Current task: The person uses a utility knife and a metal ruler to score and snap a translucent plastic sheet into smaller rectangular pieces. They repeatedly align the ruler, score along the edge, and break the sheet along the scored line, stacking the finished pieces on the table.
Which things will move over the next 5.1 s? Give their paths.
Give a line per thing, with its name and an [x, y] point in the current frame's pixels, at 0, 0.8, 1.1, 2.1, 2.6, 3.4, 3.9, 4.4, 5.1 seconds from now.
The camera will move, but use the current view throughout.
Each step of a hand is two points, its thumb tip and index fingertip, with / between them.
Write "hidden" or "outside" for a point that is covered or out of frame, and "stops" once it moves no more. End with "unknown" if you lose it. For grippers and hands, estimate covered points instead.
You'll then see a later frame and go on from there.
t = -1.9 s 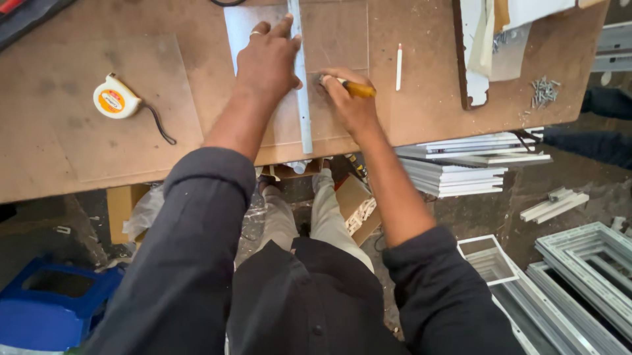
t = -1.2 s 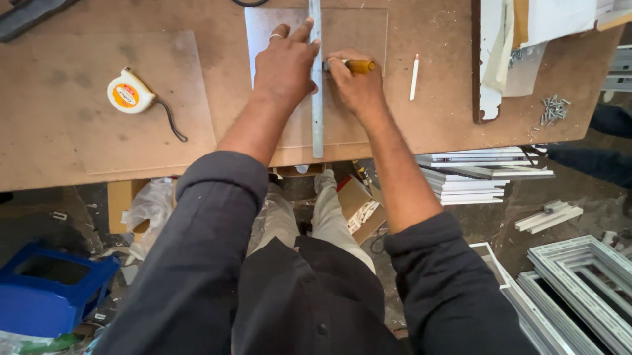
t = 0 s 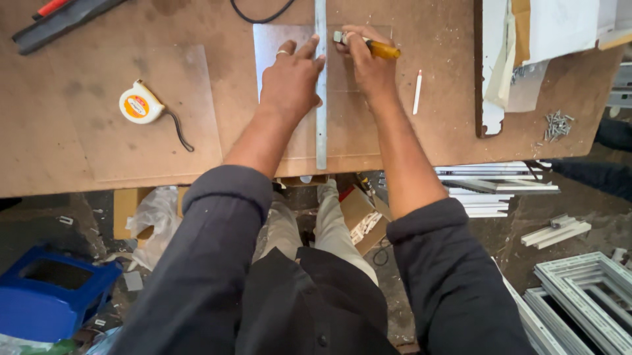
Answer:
metal ruler: [321, 84] [318, 69] [317, 71] [386, 102] [359, 117] [161, 142] [210, 161] stops
cutter with amber handle: [366, 44] [347, 26] [375, 26] [457, 115] [449, 108] stops
translucent plastic sheet piece: [324, 125] [324, 125] [324, 125] [324, 125] [324, 125] [324, 125] [327, 116] [327, 133] [330, 155]
left hand: [312, 104]/[324, 58] [314, 103]/[324, 54] [313, 104]/[323, 56] [341, 153]/[315, 147] [328, 147]/[317, 140] [206, 169]/[189, 159] [313, 189]/[295, 141] [319, 192]/[291, 173] [307, 207]/[303, 192]
right hand: [350, 29]/[338, 26] [333, 13]/[328, 9] [363, 13]/[353, 5] [471, 122]/[471, 94] [421, 221]/[416, 207] [373, 233]/[374, 224] [353, 204]/[352, 195] [369, 192]/[361, 189] [362, 189]/[353, 175]

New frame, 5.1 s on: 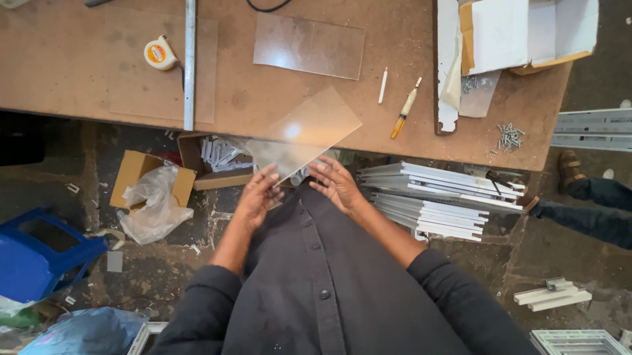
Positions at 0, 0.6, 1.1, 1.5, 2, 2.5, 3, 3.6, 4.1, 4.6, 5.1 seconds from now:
cutter with amber handle: [406, 108] [406, 108] [406, 108] [406, 108] [406, 108] [406, 108] [406, 108] [406, 108] [406, 108] [399, 109] [335, 189]
translucent plastic sheet piece: [302, 136] [298, 140] [290, 126] [299, 120] [303, 124] [303, 143] [306, 146] [307, 143] [300, 142] [298, 144] [301, 152]
left hand: [274, 177]/[274, 166] [276, 182]/[278, 171] [286, 176]/[284, 168] [299, 163]/[301, 159] [305, 165]/[306, 164] [277, 182]/[277, 180] [283, 190]/[282, 189] [280, 188]/[281, 187] [280, 185]/[274, 181] [274, 186]/[272, 186] [282, 196]/[283, 191]
right hand: [323, 167]/[320, 158] [321, 151]/[317, 149] [334, 174]/[330, 174] [351, 177]/[348, 178] [345, 180]/[342, 179] [317, 175]/[314, 174] [322, 184]/[321, 183] [330, 184]/[328, 186] [335, 167]/[336, 169] [390, 117]/[403, 103] [336, 194]/[332, 188]

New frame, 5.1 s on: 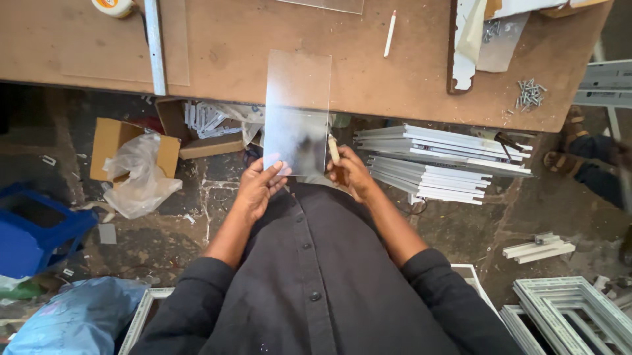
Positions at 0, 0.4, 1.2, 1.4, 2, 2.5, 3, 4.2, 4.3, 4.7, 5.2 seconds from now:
cutter with amber handle: [335, 155] [334, 148] [322, 148] [316, 146] [361, 167] [404, 117] [427, 66] [428, 58] stops
translucent plastic sheet piece: [297, 113] [299, 115] [299, 116] [298, 114] [300, 81] [299, 77] [300, 77] [322, 76] [324, 76] [310, 87] [322, 66]
left hand: [277, 164]/[279, 159] [283, 166]/[284, 160] [279, 166]/[280, 161] [279, 164]/[280, 158] [282, 122]/[282, 113] [282, 102]/[271, 95] [276, 108]/[268, 102] [299, 96]/[299, 82] [300, 97]/[301, 84] [299, 108]/[284, 78] [224, 142]/[220, 129]
right hand: [336, 160]/[331, 153] [339, 149]/[328, 141] [330, 151]/[313, 144] [324, 147]/[308, 141] [367, 165]/[358, 159] [400, 124]/[406, 123] [414, 95]/[430, 69] [357, 105]/[368, 88] [351, 98]/[361, 67] [335, 85]/[337, 84] [343, 81]/[349, 73]

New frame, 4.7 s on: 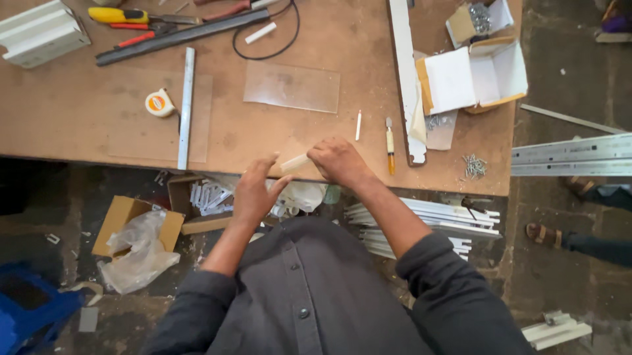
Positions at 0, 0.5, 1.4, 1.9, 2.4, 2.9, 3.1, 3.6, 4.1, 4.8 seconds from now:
translucent plastic sheet piece: [296, 163] [311, 147] [309, 161] [306, 153] [342, 28] [343, 39] stops
translucent plastic sheet piece: [292, 87] [292, 87] [292, 87] [292, 87] [292, 87] [292, 87] [292, 87] [288, 86] [277, 124] [279, 133]
left hand: [288, 178]/[276, 156] [225, 208]/[222, 199] [276, 158]/[273, 149] [262, 164]/[250, 150] [236, 262]/[225, 260] [227, 250]/[218, 247] [226, 249]/[217, 246] [232, 265]/[221, 262] [239, 220]/[237, 214] [261, 166]/[263, 174]
right hand: [316, 161]/[317, 160] [322, 158]/[326, 153] [322, 169]/[327, 163] [326, 154]/[327, 154] [350, 22]/[351, 24] [361, 41]/[369, 29] [321, 95]/[326, 63] [303, 118]/[315, 84] [284, 193]/[283, 163] [285, 240]/[292, 233]

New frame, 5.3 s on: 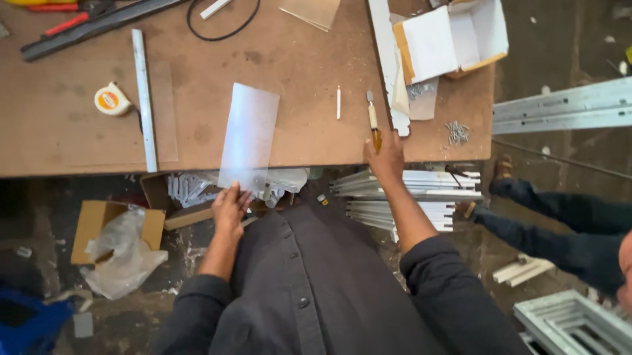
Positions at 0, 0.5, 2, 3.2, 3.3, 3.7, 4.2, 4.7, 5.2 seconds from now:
cutter with amber handle: [373, 121] [348, 142] [279, 196] [266, 194] [267, 194] [275, 198] [280, 197] stops
translucent plastic sheet piece: [249, 137] [246, 156] [248, 173] stops
left hand: [235, 179]/[235, 184] [241, 197]/[240, 197] [244, 218]/[244, 216] stops
right hand: [368, 139]/[379, 127] [349, 160]/[345, 153] [277, 208]/[270, 200] [268, 209]/[259, 197] [267, 210]/[260, 197] [271, 210]/[267, 199] [279, 210]/[277, 203] [275, 206]/[276, 199] [275, 203]/[276, 198]

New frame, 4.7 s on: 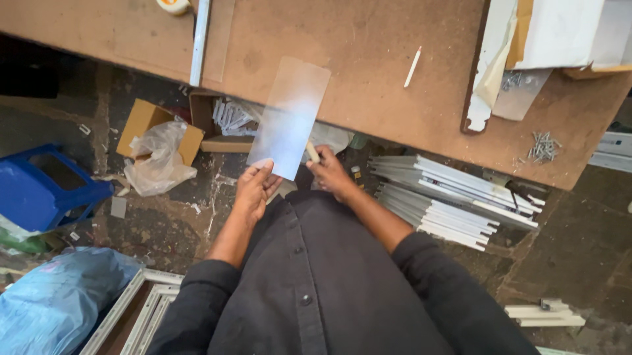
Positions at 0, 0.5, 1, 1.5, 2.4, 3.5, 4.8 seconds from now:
cutter with amber handle: [312, 152] [314, 150] [352, 176] [433, 138] [448, 97] stops
translucent plastic sheet piece: [288, 118] [290, 120] [294, 101] [297, 90] [297, 86] [293, 65] [285, 57]
left hand: [268, 165]/[270, 163] [270, 166]/[273, 164] [280, 130]/[280, 130] [292, 107]/[291, 120] [281, 94]/[274, 97] [279, 74]/[277, 64] [264, 65]/[261, 51]
right hand: [306, 160]/[310, 154] [308, 157]/[310, 153] [347, 182]/[348, 174] [422, 147]/[427, 148] [363, 159]/[376, 140] [318, 198]/[325, 193] [318, 78]/[336, 48]

